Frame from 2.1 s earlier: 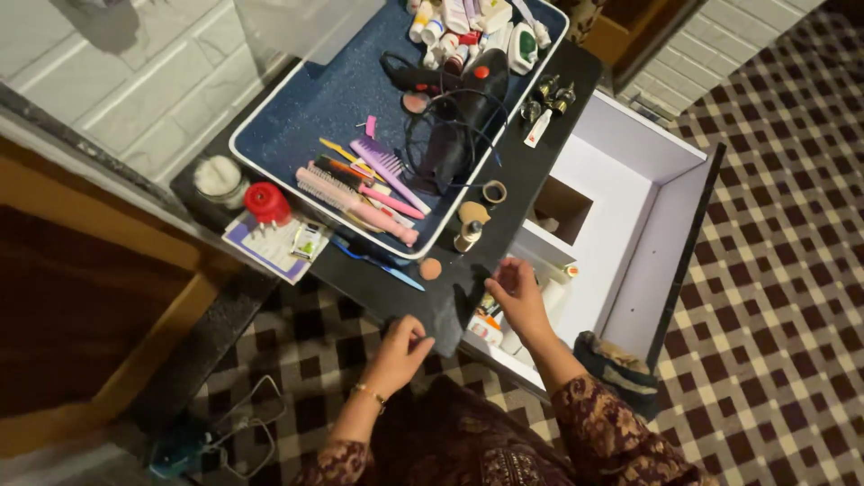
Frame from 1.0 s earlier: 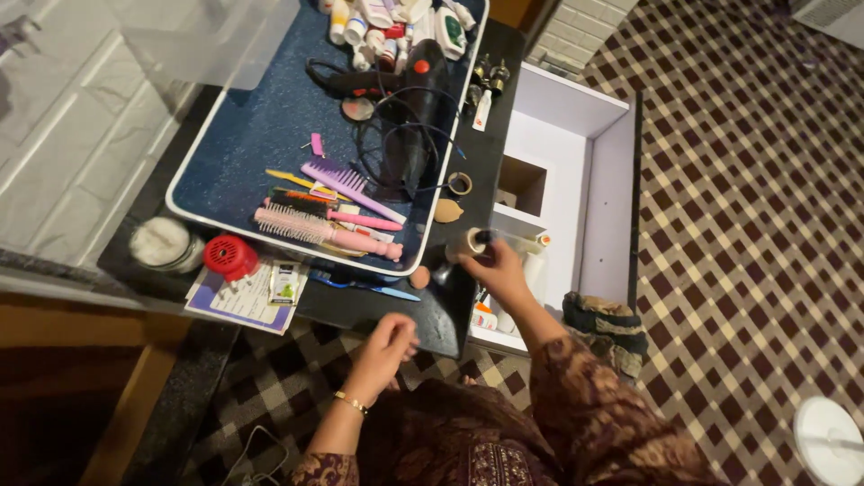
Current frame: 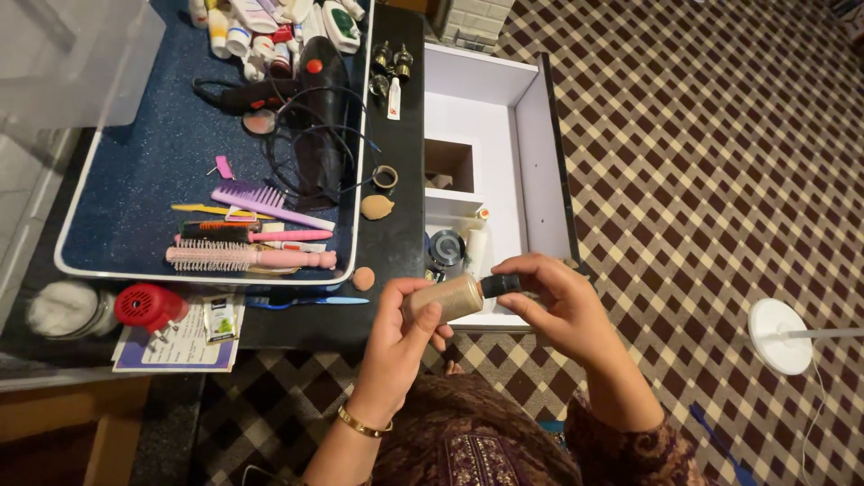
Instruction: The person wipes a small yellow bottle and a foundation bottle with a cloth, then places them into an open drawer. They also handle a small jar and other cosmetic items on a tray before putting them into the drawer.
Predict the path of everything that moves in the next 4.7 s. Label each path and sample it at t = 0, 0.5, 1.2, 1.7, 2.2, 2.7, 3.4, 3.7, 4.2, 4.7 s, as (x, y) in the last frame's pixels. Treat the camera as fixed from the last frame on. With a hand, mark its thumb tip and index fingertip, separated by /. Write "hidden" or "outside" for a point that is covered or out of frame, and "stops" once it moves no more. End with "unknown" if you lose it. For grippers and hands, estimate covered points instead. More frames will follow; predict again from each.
beige foundation bottle with black pump: (455, 297) (455, 297) (455, 299) (456, 299) (459, 299) (460, 300) (467, 296) (461, 293) (461, 303) (475, 304)
left hand: (434, 304)/(434, 289) (434, 304)/(433, 286) (431, 305)/(433, 288) (436, 306)/(433, 286) (444, 310)/(436, 286) (440, 308)/(432, 283) (452, 309)/(437, 281) (439, 304)/(431, 278) (423, 287)/(431, 301) (454, 299)/(436, 290)
right hand: (506, 300)/(500, 272) (510, 297)/(506, 269) (501, 311)/(499, 267) (499, 299)/(500, 271) (502, 306)/(502, 273) (513, 310)/(507, 272) (514, 293)/(503, 280) (507, 305)/(510, 270) (500, 308)/(509, 271) (510, 307)/(514, 287)

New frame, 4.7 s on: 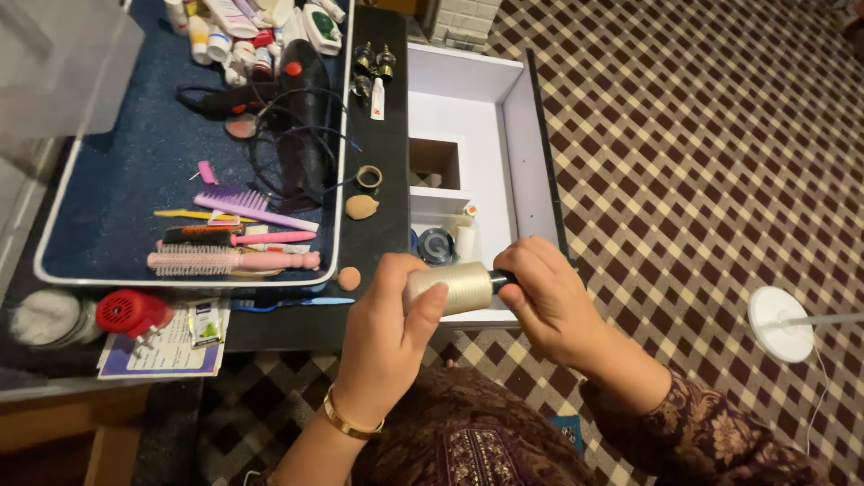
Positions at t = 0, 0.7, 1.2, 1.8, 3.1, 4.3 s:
beige foundation bottle with black pump: (458, 288) (525, 289) (579, 288) (598, 318) (663, 291) (618, 288)
black and tan cloth: hidden (539, 289) (585, 287) (617, 283) (652, 272) (639, 277)
left hand: (436, 283)/(420, 275) (511, 300)/(512, 297) (567, 302)/(568, 302) (578, 307)/(590, 349) (682, 304)/(663, 267) (624, 298)/(611, 288)
right hand: (493, 289)/(498, 271) (575, 307)/(578, 291) (611, 278)/(602, 288) (609, 302)/(602, 287) (659, 264)/(633, 264) (648, 262)/(622, 256)

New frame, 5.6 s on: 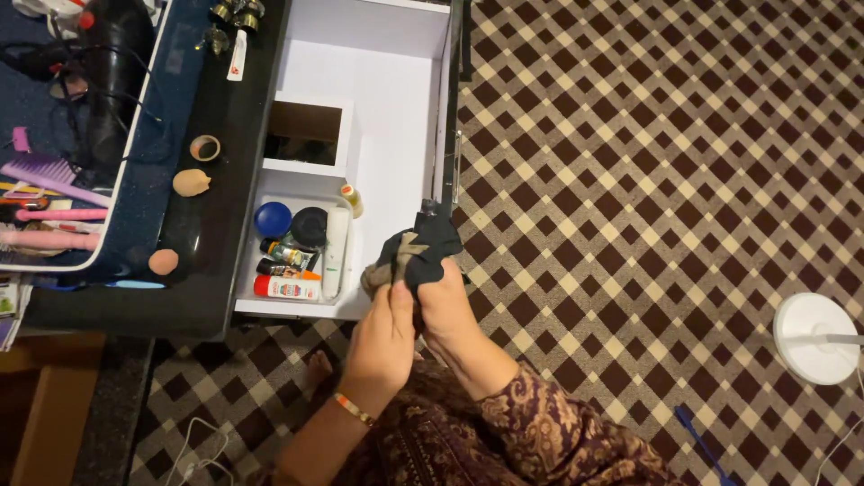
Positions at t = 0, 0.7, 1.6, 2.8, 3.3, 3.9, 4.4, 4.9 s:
beige foundation bottle with black pump: (412, 263) (446, 258) (419, 287) (438, 288) (452, 275) (426, 254) (424, 270) (442, 253)
black and tan cloth: (416, 255) (454, 269) (453, 262) (492, 282) (502, 268) (488, 267) (493, 265) (448, 280)
left hand: (397, 283)/(403, 293) (421, 268)/(400, 248) (439, 298)/(415, 258) (421, 247)/(415, 263) (445, 275)/(432, 253) (401, 244)/(396, 250) (366, 248)/(412, 274) (411, 265)/(439, 271)
right hand: (408, 261)/(402, 259) (448, 239)/(430, 251) (434, 278)/(426, 266) (473, 285)/(479, 252) (499, 251)/(484, 235) (500, 227)/(463, 241) (516, 232)/(485, 220) (421, 280)/(419, 261)

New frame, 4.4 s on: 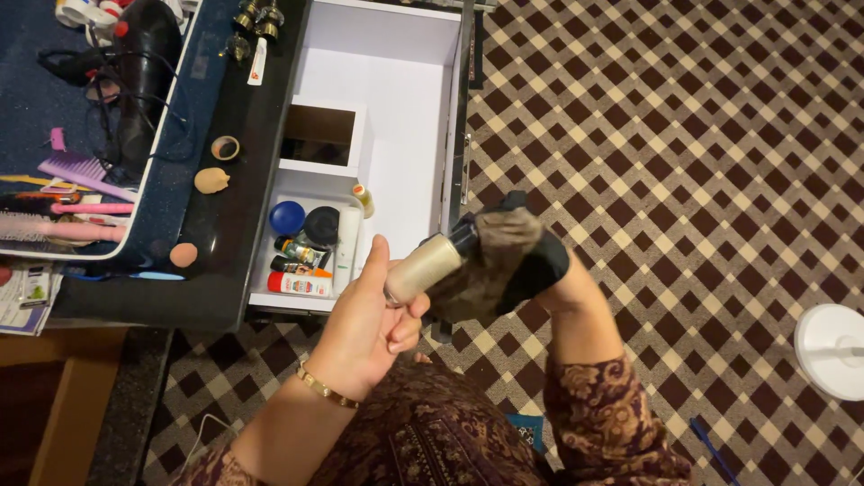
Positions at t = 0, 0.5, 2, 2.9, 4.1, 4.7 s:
beige foundation bottle with black pump: (428, 265) (446, 248) (473, 249) (400, 286) (410, 302) (414, 303)
black and tan cloth: (497, 262) (452, 276) (451, 275) (462, 269) (490, 296) (475, 285)
left hand: (372, 243)/(416, 269) (415, 259)/(443, 266) (447, 281)/(444, 276) (369, 291)/(380, 299) (399, 317)/(390, 285) (413, 331)/(403, 283)
right hand: (520, 228)/(490, 218) (425, 274)/(423, 257) (457, 271)/(449, 289) (483, 237)/(457, 238) (525, 257)/(471, 274) (468, 296)/(468, 299)

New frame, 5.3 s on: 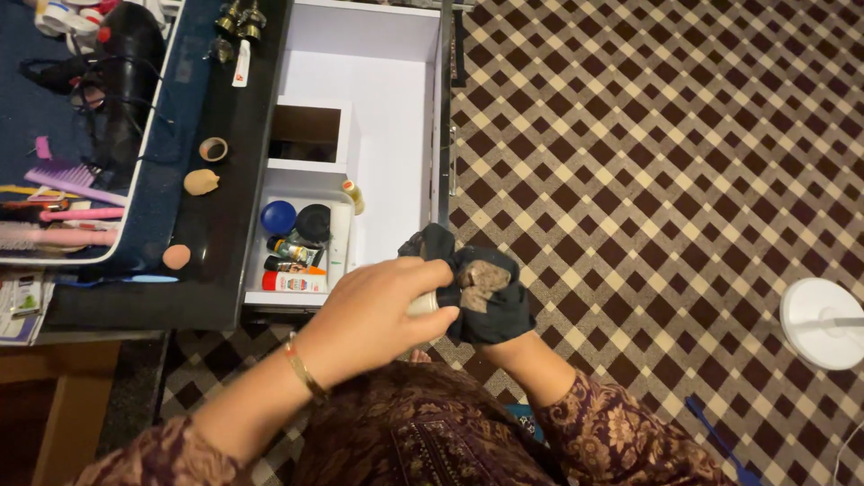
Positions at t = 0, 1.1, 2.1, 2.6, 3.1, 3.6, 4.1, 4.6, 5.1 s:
beige foundation bottle with black pump: (425, 301) (420, 298) (411, 307) (412, 303) (408, 309) (413, 312) (413, 317) (399, 311) (306, 317)
black and tan cloth: (475, 286) (471, 279) (450, 271) (461, 277) (462, 281) (463, 282) (464, 280) (448, 281) (413, 240)
left hand: (456, 322)/(445, 299) (446, 307)/(431, 301) (433, 312)/(428, 288) (434, 309)/(427, 277) (432, 314)/(424, 284) (439, 316)/(429, 285) (439, 322)/(433, 291) (419, 314)/(409, 285) (328, 319)/(316, 294)
right hand: (450, 302)/(446, 288) (454, 294)/(456, 261) (440, 278)/(430, 278) (444, 303)/(452, 309) (458, 276)/(443, 283) (458, 286)/(446, 280) (461, 275)/(449, 275) (440, 269)/(426, 278) (429, 209)/(430, 208)

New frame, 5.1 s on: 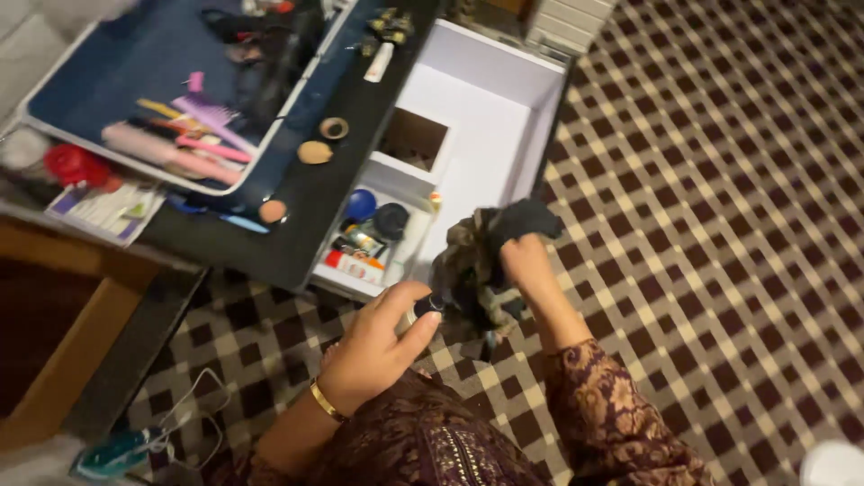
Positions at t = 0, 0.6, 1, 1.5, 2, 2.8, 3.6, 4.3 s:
beige foundation bottle with black pump: (414, 312) (34, 284) outside outside outside outside outside outside
black and tan cloth: (483, 263) (474, 278) stops
left hand: (435, 321)/(428, 293) (49, 263)/(45, 257) outside outside outside outside outside outside
right hand: (509, 239)/(508, 238) (255, 209)/(264, 208) outside outside outside outside outside outside

